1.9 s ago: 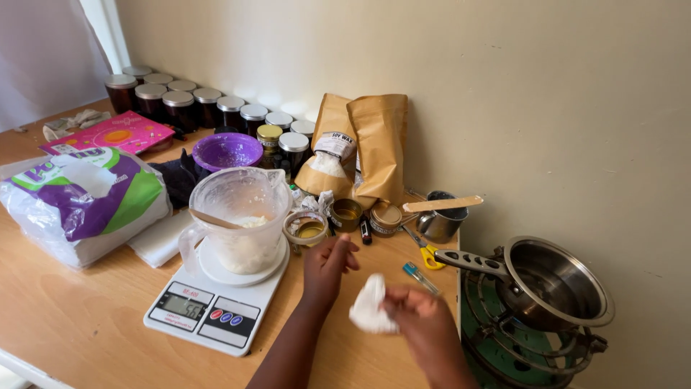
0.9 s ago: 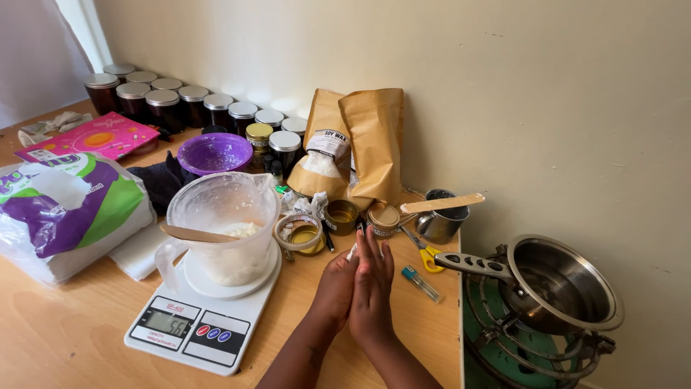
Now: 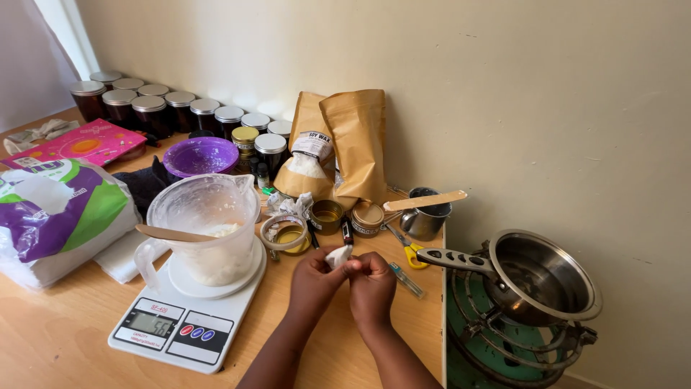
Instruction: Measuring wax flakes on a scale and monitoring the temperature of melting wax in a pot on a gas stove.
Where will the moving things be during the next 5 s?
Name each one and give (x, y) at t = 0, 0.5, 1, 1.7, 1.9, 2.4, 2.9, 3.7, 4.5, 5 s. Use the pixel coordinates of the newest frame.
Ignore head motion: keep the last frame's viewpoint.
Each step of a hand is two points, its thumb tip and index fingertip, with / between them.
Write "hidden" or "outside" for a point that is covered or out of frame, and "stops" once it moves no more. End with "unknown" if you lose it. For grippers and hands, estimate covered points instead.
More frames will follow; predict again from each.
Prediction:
crumpled white tissue: (339, 257) (321, 249) (305, 241) (309, 242) (307, 242) (339, 246) (370, 248) (347, 262) (352, 260) (347, 271)
black digital probe thermometer: (347, 229) (347, 229) (347, 229) (351, 252) (360, 254) (342, 249) (341, 248) (328, 249) (337, 251) (346, 266)
left hand: (354, 262)/(342, 247) (319, 250)/(321, 251) (303, 244)/(299, 257) (308, 245)/(304, 253) (306, 245)/(302, 244) (330, 253)/(337, 223) (331, 245)/(336, 231) (335, 248)/(323, 255) (335, 250)/(341, 244) (341, 253)/(353, 249)
right hand: (348, 263)/(349, 270) (350, 264)/(344, 248) (339, 266)/(343, 250) (351, 268)/(351, 267) (362, 264)/(361, 261) (352, 259)/(360, 251) (371, 260)/(380, 248) (336, 270)/(342, 260) (348, 265)/(349, 264) (359, 254)/(343, 252)

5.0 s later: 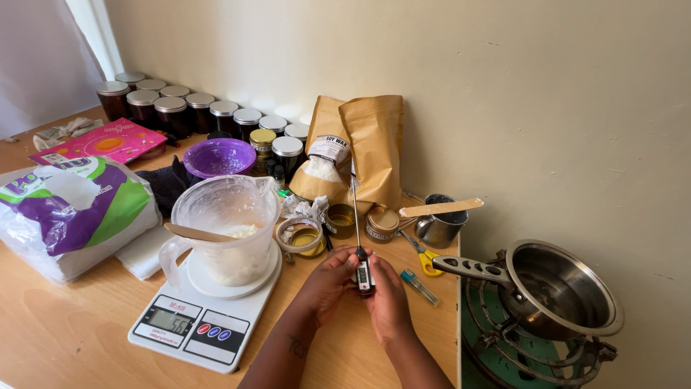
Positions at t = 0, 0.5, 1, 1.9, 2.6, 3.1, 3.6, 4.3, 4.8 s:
crumpled white tissue: (363, 275) (357, 286) (369, 297) (371, 293) (382, 269) (379, 256) (375, 259) (397, 259) (382, 260)
black digital probe thermometer: (363, 270) (364, 271) (371, 268) (373, 271) (351, 256) (369, 265) (366, 265) (356, 257) (363, 258)
left hand: (357, 256)/(369, 253) (362, 258)/(371, 258) (372, 265)/(380, 253) (370, 259)/(387, 260) (347, 245)/(359, 241) (375, 276)/(367, 260) (371, 275)/(355, 249) (349, 249)/(361, 249) (358, 257)/(363, 247)
right hand: (375, 258)/(359, 255) (373, 256)/(353, 255) (382, 254)/(365, 272) (391, 262)/(370, 262) (398, 260)/(380, 262) (391, 254)/(391, 244) (380, 254)/(371, 248) (400, 253)/(402, 249) (378, 261)/(380, 247)

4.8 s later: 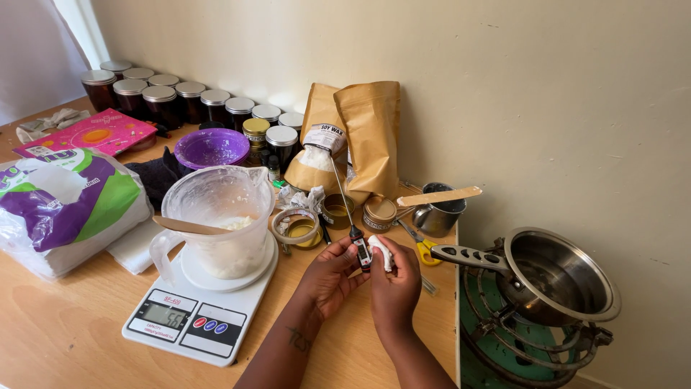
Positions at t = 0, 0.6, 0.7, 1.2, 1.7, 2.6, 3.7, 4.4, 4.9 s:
crumpled white tissue: (380, 251) (354, 259) (356, 256) (359, 254) (366, 251) (363, 253) (369, 262) (353, 227) (353, 227)
black digital probe thermometer: (361, 249) (343, 240) (345, 239) (351, 239) (353, 245) (355, 247) (350, 246) (351, 244) (370, 245)
left hand: (356, 247)/(361, 238) (345, 247)/(340, 238) (348, 249)/(344, 239) (353, 248)/(357, 239) (351, 246)/(351, 238) (353, 249)/(356, 241) (343, 240)/(351, 229) (343, 240)/(339, 236) (362, 251)/(355, 234)
right hand: (377, 252)/(378, 237) (356, 266)/(346, 248) (360, 266)/(352, 245) (364, 267)/(358, 241) (373, 272)/(363, 239) (370, 272)/(363, 245) (375, 257)/(366, 259) (379, 254)/(398, 243) (392, 248)/(381, 252)

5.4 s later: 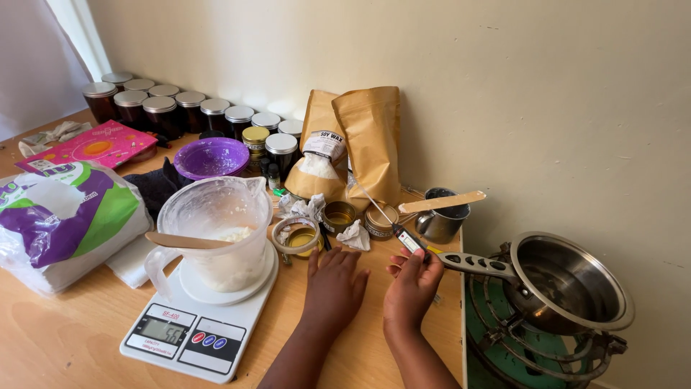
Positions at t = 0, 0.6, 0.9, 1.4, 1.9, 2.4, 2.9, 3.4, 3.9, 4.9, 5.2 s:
black digital probe thermometer: (408, 241) (391, 248) (383, 249) (371, 252) (369, 253) (443, 258) (618, 240) (627, 247) (606, 256) (599, 259) (601, 261)
left hand: (366, 272)/(359, 257) (353, 258)/(339, 286) (341, 253)/(336, 280) (344, 254)/(338, 278) (343, 253)/(333, 280) (360, 253)/(347, 287) (488, 279)/(464, 266) (485, 274)/(461, 266) (513, 286)/(514, 289) (502, 268)/(497, 283) (500, 265)/(494, 271)
right hand: (422, 252)/(417, 251) (410, 251)/(400, 254) (402, 251)/(396, 252) (391, 253)/(386, 252) (389, 253)/(383, 255) (470, 260)/(464, 261) (661, 245)/(654, 243) (650, 241)/(665, 228) (626, 245)/(629, 236) (617, 250)/(619, 242) (620, 251)/(621, 243)

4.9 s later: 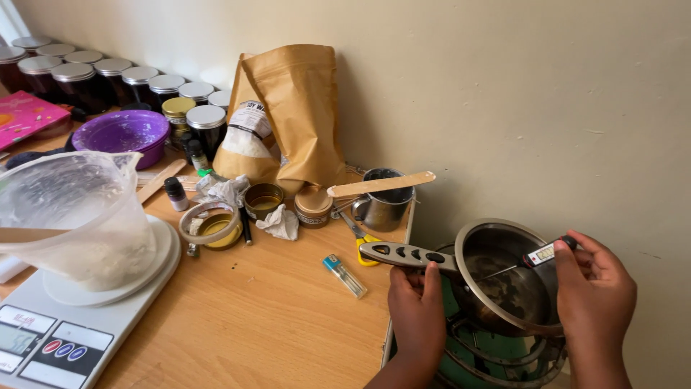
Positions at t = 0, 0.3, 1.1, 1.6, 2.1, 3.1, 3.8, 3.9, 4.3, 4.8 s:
black digital probe thermometer: (542, 254) (544, 256) (545, 267) (544, 263) (544, 262) (549, 265) (557, 263) (558, 263) (559, 261) (570, 261)
left hand: (430, 264)/(425, 281) (428, 260)/(425, 266) (430, 260)/(431, 284) (456, 306)/(443, 248) (456, 306)/(444, 250) (444, 289)/(420, 238) (444, 292)/(428, 252) (444, 292)/(428, 252) (443, 294)/(429, 253) (446, 289)/(429, 253)
right hand: (562, 244)/(567, 234) (564, 245)/(569, 236) (569, 258)/(578, 248) (568, 256)/(576, 246) (565, 253)/(573, 242) (573, 257)/(581, 246) (576, 255)/(592, 242) (579, 255)/(594, 241) (582, 256)/(599, 242) (591, 257)/(612, 244)

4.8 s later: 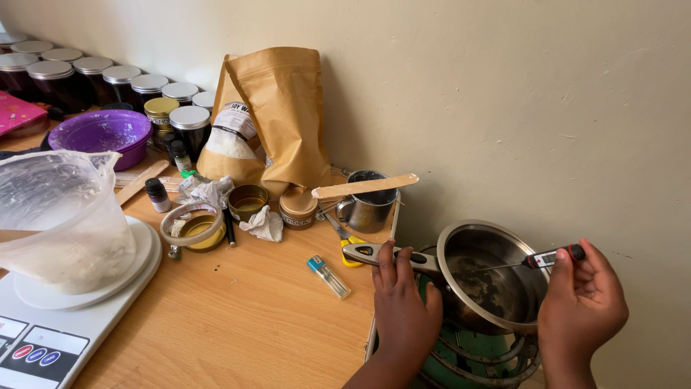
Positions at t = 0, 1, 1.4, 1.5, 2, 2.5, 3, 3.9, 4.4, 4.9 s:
black digital probe thermometer: (545, 258) (533, 264) stops
right hand: (564, 254)/(583, 242) (555, 254)/(564, 243) (553, 254)/(563, 244) stops

